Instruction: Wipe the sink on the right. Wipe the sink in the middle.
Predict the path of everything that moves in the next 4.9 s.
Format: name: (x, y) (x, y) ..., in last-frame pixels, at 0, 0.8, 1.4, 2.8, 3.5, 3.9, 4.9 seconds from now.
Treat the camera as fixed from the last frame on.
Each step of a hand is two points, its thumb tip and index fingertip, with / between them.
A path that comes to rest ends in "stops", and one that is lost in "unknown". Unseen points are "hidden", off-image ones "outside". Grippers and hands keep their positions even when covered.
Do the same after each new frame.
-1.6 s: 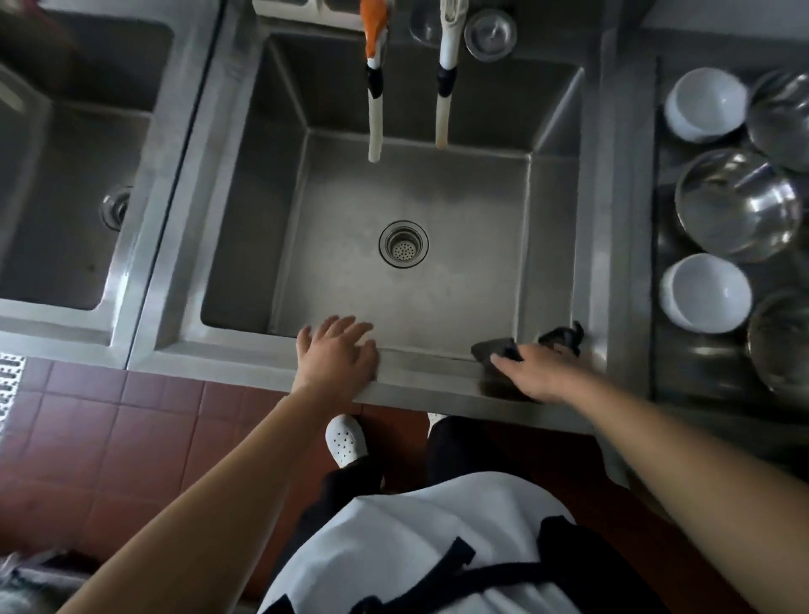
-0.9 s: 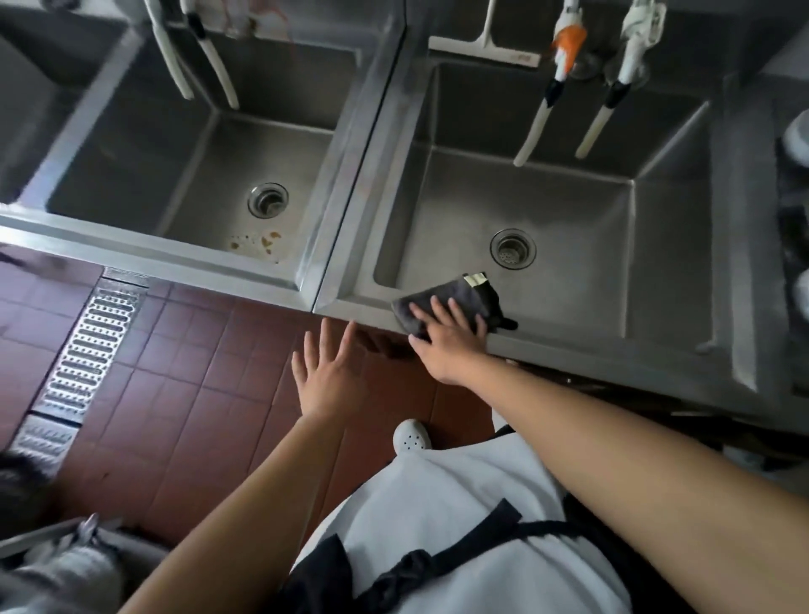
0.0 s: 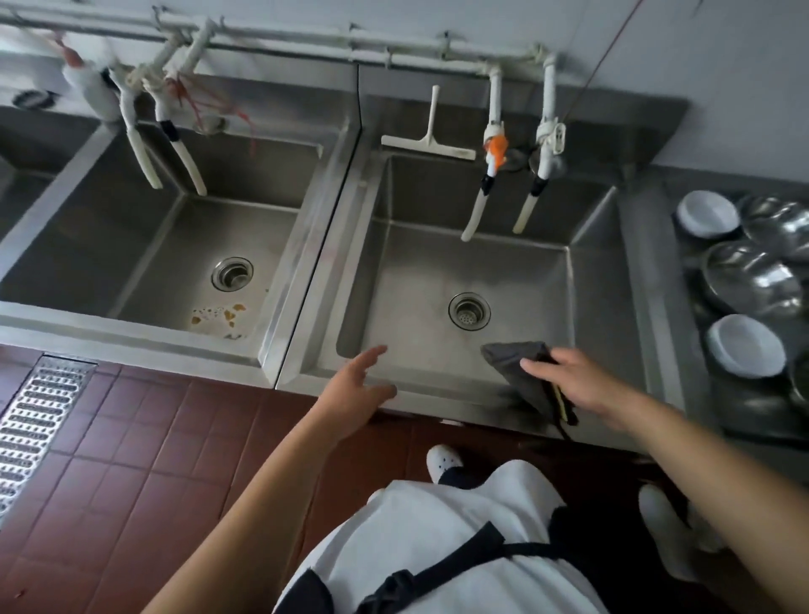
dark gray and yellow cloth: (531, 373) (277, 380) outside (188, 227) (226, 215) (171, 240) (242, 214)
left hand: (396, 388)/(389, 345) (267, 394)/(274, 361) (14, 358)/(26, 328) (106, 178)/(98, 152) (105, 186)/(99, 152) stops
right hand: (519, 366)/(517, 373) (294, 390)/(295, 364) (11, 365)/(22, 277) (209, 235)/(221, 233) (218, 219)/(239, 209) (162, 256)/(172, 238) (242, 221)/(262, 215)

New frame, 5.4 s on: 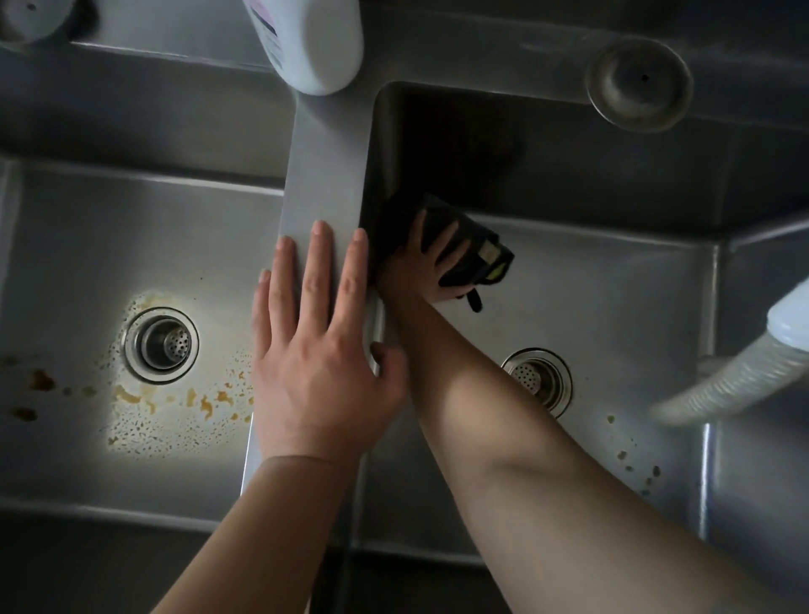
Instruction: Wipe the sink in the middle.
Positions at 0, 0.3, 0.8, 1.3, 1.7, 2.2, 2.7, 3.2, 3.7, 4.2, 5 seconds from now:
dark gray and yellow cloth: (447, 247) (442, 238) (441, 380) (427, 312) (435, 492) (449, 566) (449, 508) (404, 503) (438, 492) (620, 484) (479, 451)
left hand: (378, 343)/(345, 232) (379, 345)/(347, 233) (378, 345)/(345, 231) (376, 346)/(349, 231) (373, 344)/(350, 232) (389, 360)/(418, 274) (440, 526)/(469, 474) (396, 533)/(424, 475) (436, 527)/(437, 462) (612, 522)/(618, 457) (494, 474)/(467, 411)
right hand: (391, 252)/(423, 212) (393, 269)/(403, 214) (404, 427)/(398, 381) (389, 361)/(392, 309) (466, 539)/(425, 521) outside/(550, 556) outside outside outside outside outside

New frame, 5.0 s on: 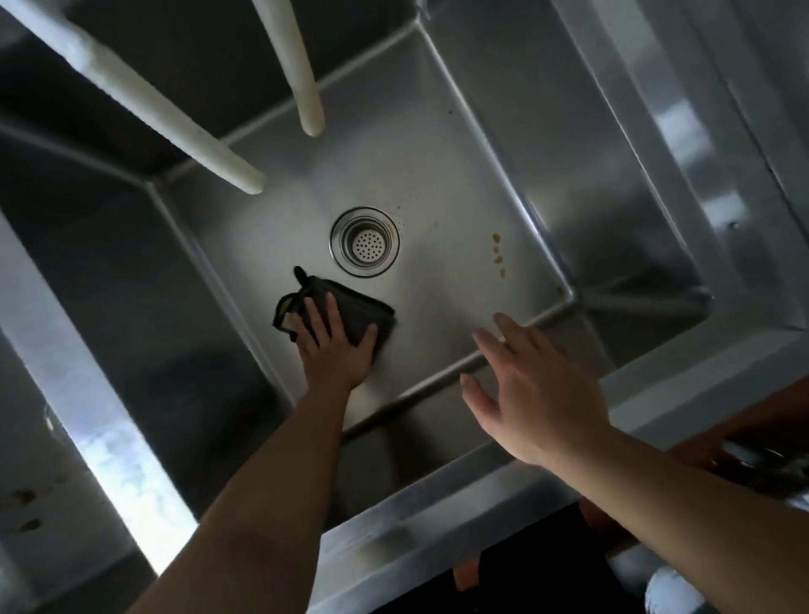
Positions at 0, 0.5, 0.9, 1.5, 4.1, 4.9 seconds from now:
dark gray and yellow cloth: (336, 318) (360, 201) (393, 207) (443, 154) (447, 304) (540, 273)
left hand: (376, 328)/(328, 298) (422, 200)/(367, 185) (429, 245)/(405, 209) (481, 199)/(456, 151) (454, 323)/(457, 279) (534, 300)/(546, 258)
right hand: (460, 374)/(478, 336) (459, 124)/(466, 90) (535, 41)/outside (553, 34)/outside (497, 372)/(520, 323) (638, 365)/(757, 337)

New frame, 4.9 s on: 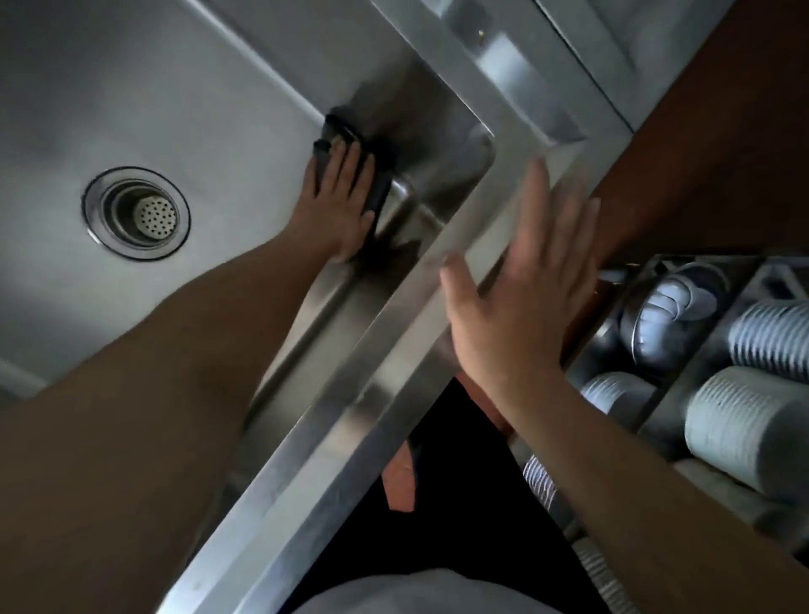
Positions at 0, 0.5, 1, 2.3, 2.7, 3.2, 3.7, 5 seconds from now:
dark gray and yellow cloth: (353, 177) (369, 214) (252, 363) (237, 367) (499, 303) outside (526, 37) outside
left hand: (369, 210)/(363, 159) (363, 239)/(391, 199) (234, 403)/(276, 348) (171, 416)/(205, 357) (394, 329)/(357, 3) (338, 511)/(222, 543) (382, 535)/(270, 559) outside
right hand: (446, 238)/(538, 161) (458, 240)/(536, 174) (462, 236)/(529, 175) (326, 468)/(288, 265) (501, 269)/(500, 259) (558, 67)/(489, 9) (476, 131)/(442, 8) outside

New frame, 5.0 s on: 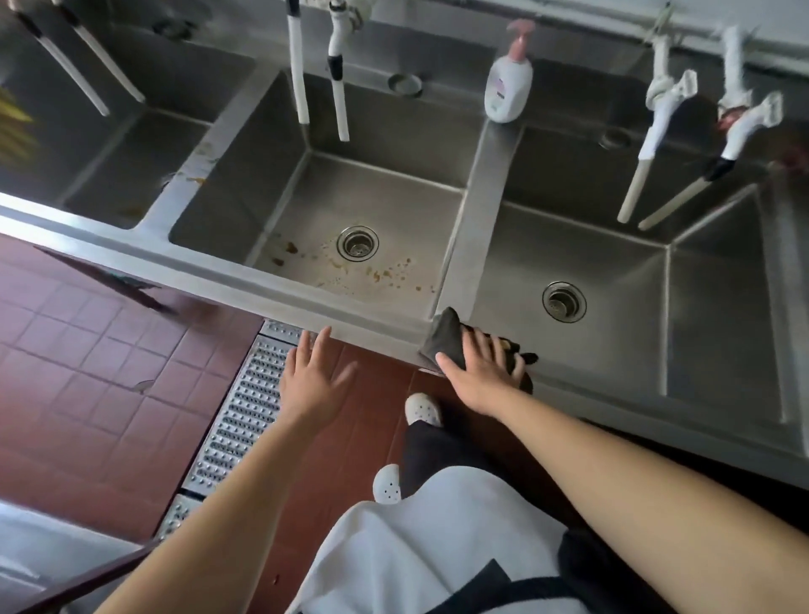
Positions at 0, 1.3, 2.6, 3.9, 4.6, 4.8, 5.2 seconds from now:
dark gray and yellow cloth: (470, 348) (469, 233) (432, 220) (432, 259) (439, 198) (392, 204) (377, 227)
left hand: (354, 359)/(325, 324) (305, 289)/(303, 287) (336, 228)/(330, 206) (348, 234)/(338, 210) (347, 233)/(338, 209) stops
right hand: (440, 352)/(463, 329) (447, 247)/(478, 215) (403, 221)/(425, 214) (407, 236)/(437, 247) (401, 200)/(426, 189) (366, 216)/(378, 201) (365, 233)/(382, 219)

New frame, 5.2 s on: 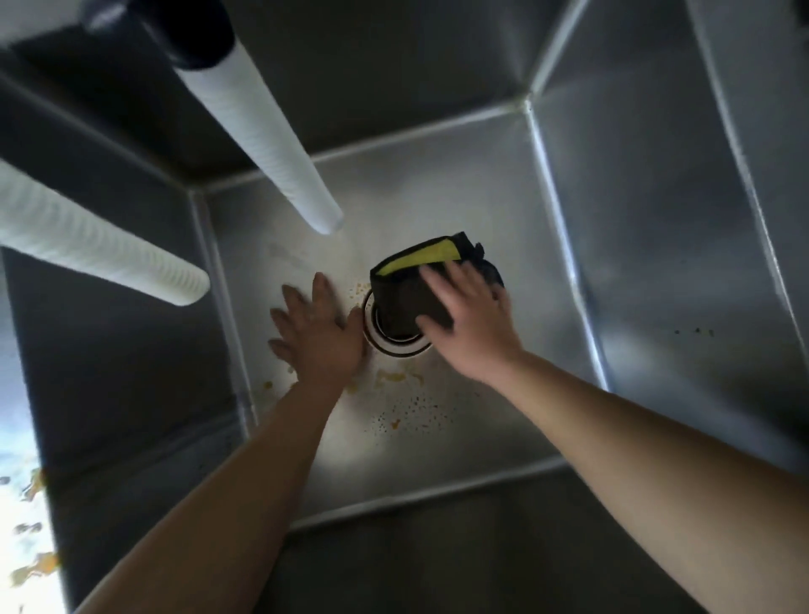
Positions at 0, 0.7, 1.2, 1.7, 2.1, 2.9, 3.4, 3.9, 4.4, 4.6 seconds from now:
dark gray and yellow cloth: (430, 285) (419, 172) (324, 177) (330, 278) (308, 254) (304, 427) (308, 457) (316, 436) (435, 394) (439, 404)
left hand: (362, 310)/(323, 276) (455, 204)/(445, 167) (352, 204)/(337, 164) (368, 308)/(354, 268) (336, 280)/(326, 244) (352, 451)/(327, 418) (327, 482)/(332, 467) (331, 448)/(326, 413) (460, 433)/(431, 377) (453, 437)/(445, 375)
right hand: (420, 312)/(426, 260) (491, 327)/(513, 258) (471, 338)/(472, 282) (439, 379)/(432, 314) (459, 383)/(475, 318) (429, 512)/(427, 447) (576, 560)/(595, 494) (613, 536)/(615, 500) (603, 535)/(601, 492) (604, 538)/(604, 496)

